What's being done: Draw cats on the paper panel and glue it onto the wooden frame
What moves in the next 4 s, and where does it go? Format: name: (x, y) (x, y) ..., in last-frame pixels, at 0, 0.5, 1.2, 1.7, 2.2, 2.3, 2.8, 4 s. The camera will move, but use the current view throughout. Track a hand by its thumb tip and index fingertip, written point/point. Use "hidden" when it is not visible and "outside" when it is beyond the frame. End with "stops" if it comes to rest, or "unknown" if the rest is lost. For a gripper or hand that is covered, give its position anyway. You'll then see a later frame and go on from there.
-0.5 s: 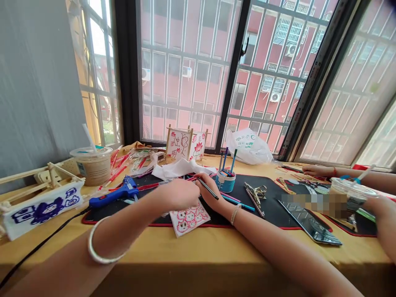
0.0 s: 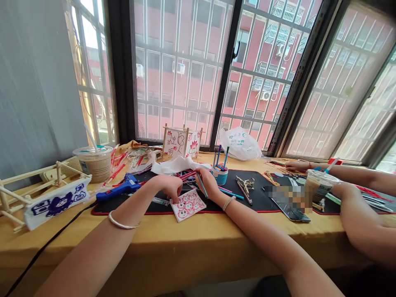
paper panel with red cat drawings: (187, 205) (188, 200) (180, 181) (176, 176) (184, 176) (183, 176) (181, 175) (185, 177)
wooden stick frame with purple drawing: (48, 193) (48, 193) (48, 193) (48, 193) (48, 193) (59, 188) (155, 172) (168, 181)
left hand: (177, 204)/(176, 199) (183, 194)/(180, 193) (178, 172)/(179, 172) (159, 166)/(160, 164) (78, 180)/(93, 178) (79, 174)/(94, 171) (157, 164)/(162, 163) (175, 171)/(177, 168)
right hand: (196, 174)/(193, 172) (199, 173)/(197, 172) (197, 180)/(203, 184) (181, 165)/(183, 169) (188, 164)/(189, 165) (188, 164)/(188, 165) (187, 161)/(186, 162) (186, 164)/(186, 163)

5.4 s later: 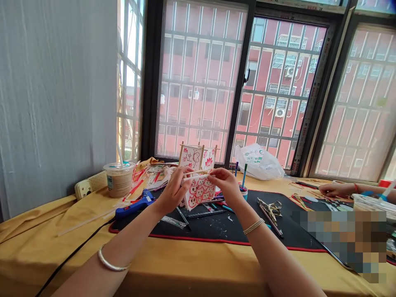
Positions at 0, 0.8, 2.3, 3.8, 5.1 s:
left hand: (190, 180)/(193, 173) (190, 180)/(194, 176) (188, 179)/(194, 181) (176, 166)/(174, 173) (194, 183)/(191, 185)

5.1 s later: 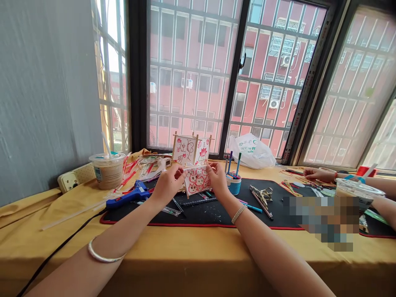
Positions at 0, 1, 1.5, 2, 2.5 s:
paper panel with red cat drawings: (197, 180) (193, 181) (190, 177) stops
left hand: (188, 173)/(185, 174) (184, 168)/(184, 164) (180, 165)/(180, 164) stops
right hand: (207, 165)/(209, 168) (203, 168)/(206, 169) (200, 170)/(204, 173) (196, 175)/(203, 180) (203, 165)/(206, 165)

